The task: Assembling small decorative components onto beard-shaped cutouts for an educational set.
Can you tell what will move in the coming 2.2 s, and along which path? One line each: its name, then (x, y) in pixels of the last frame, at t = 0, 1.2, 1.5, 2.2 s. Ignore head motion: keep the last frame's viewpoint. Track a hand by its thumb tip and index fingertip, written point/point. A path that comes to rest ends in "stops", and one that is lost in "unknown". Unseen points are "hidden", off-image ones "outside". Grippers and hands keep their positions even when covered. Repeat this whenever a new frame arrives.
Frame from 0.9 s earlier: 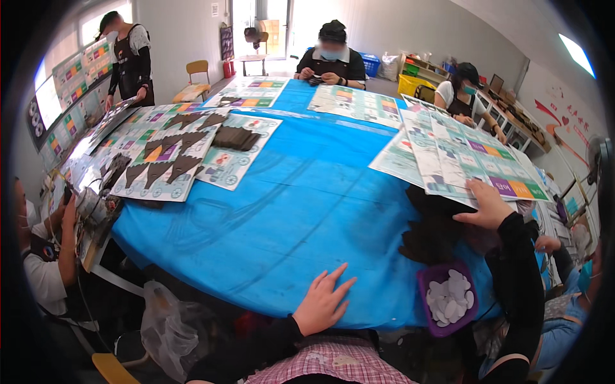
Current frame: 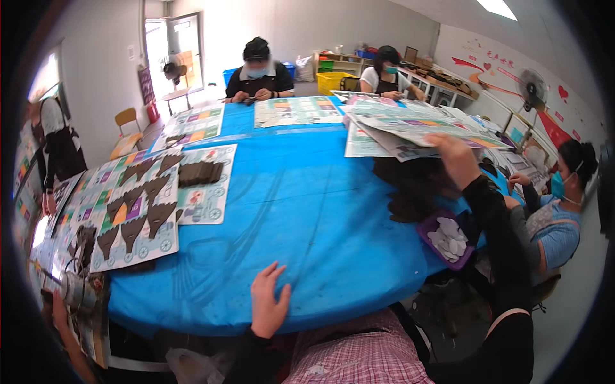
printed word-train sheet: (428, 127) (302, 254) (287, 267) (350, 242)
stack of brown beard cutouts: (418, 195) (418, 195) (422, 198) (329, 228)
left hand: (289, 288)/(284, 270) (246, 313)/(232, 280) (230, 326)/(216, 295) (312, 229)/(341, 226)
right hand: (436, 156)/(429, 148) (419, 210)/(423, 190) (427, 202)/(425, 192) (353, 249)/(352, 233)

